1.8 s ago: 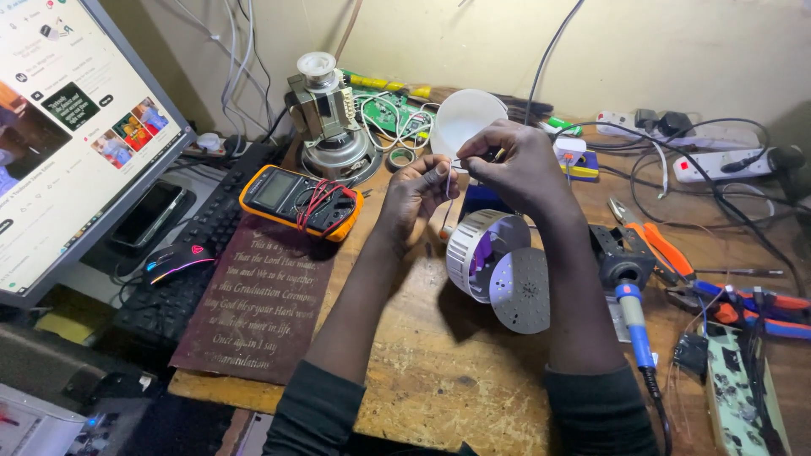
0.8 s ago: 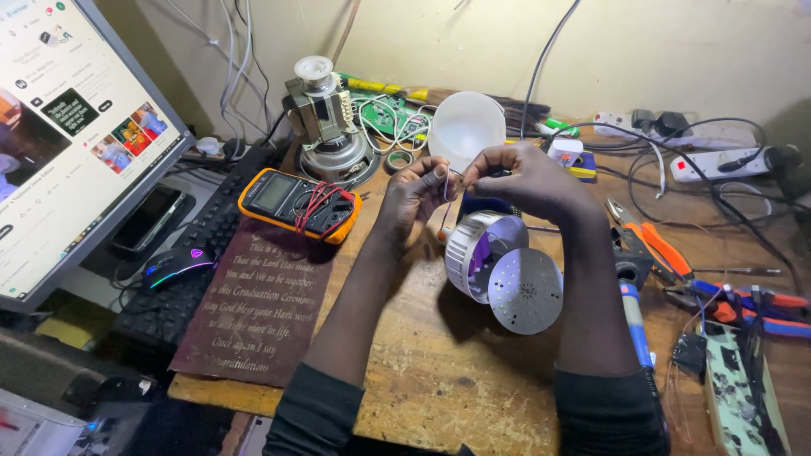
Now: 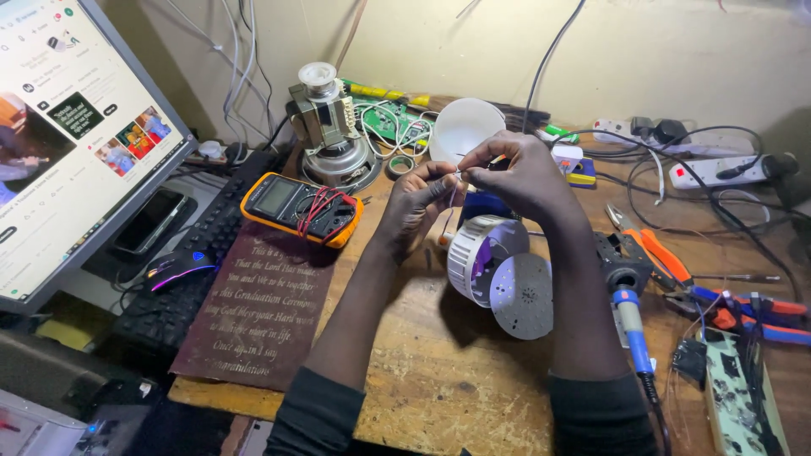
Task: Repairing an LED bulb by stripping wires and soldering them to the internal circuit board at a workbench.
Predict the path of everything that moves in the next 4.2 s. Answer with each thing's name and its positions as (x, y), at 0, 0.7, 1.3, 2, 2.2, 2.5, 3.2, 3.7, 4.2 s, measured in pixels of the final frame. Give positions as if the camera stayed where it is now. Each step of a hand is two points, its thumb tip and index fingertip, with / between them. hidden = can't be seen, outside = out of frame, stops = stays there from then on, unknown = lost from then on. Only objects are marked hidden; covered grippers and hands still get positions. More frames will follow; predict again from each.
thin bulb wires with small white connector: (455, 185) (449, 185) (449, 184) (450, 184) (451, 185) (458, 184) (451, 179) (474, 181) (470, 184)
left hand: (453, 175)/(454, 169) (447, 172)/(449, 171) (444, 170)/(445, 171) (446, 171)/(448, 170) (446, 172)/(448, 170) (457, 175)/(456, 169) (450, 170)/(427, 158) (439, 170)/(422, 155) (463, 176)/(463, 174)
right hand: (467, 177)/(464, 161) (471, 161)/(464, 149) (472, 168)/(458, 155) (472, 169)/(461, 160) (475, 167)/(462, 156) (474, 178)/(466, 174) (459, 170)/(458, 166) (480, 169)/(480, 163) (476, 164)/(473, 159)

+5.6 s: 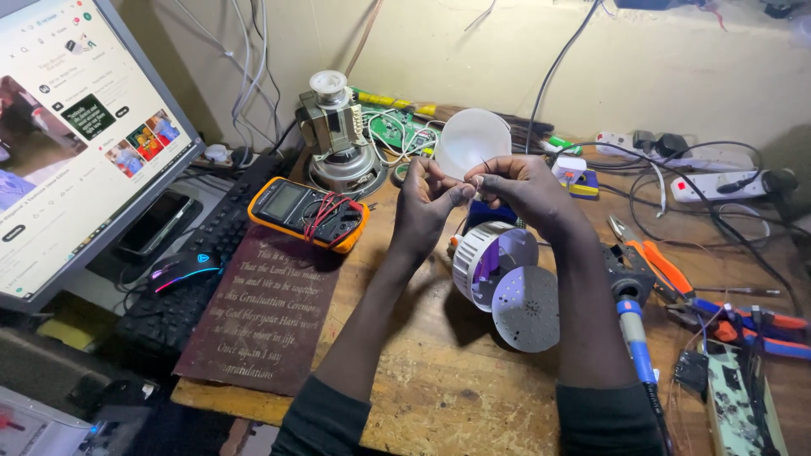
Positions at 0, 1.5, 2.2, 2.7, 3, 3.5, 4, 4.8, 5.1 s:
left hand: (470, 187)/(442, 177) (460, 174)/(456, 193) (458, 174)/(456, 175) (444, 185)/(458, 167) (465, 176)/(464, 176) (455, 201)/(465, 197) (464, 174)/(467, 176) (465, 171)/(457, 172) (465, 179)/(463, 186)

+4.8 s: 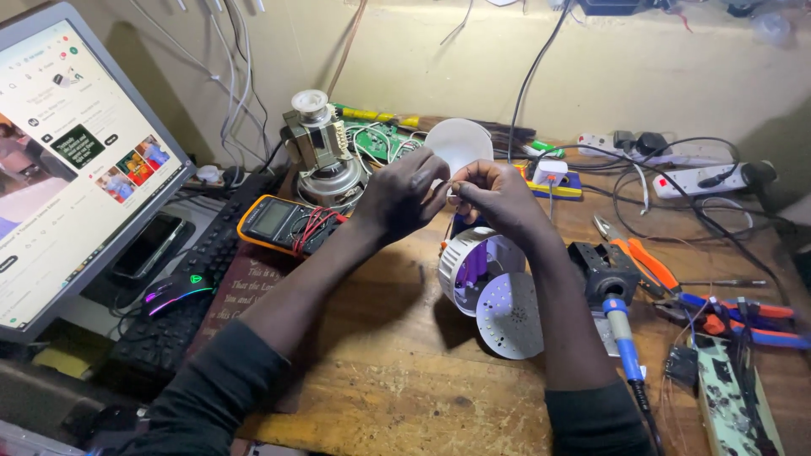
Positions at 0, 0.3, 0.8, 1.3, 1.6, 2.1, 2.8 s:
left hand: (444, 179)/(435, 181) (446, 187)/(445, 194) (441, 183)/(437, 181) (447, 186)/(447, 184) (443, 177)/(441, 177) (447, 178)/(436, 184) (394, 202)/(391, 186)
right hand: (454, 189)/(450, 186) (454, 192)/(454, 189) (453, 188)/(453, 186) (453, 189)/(453, 186) (452, 188)/(452, 186) (450, 189)/(450, 185) (485, 178)/(497, 156)

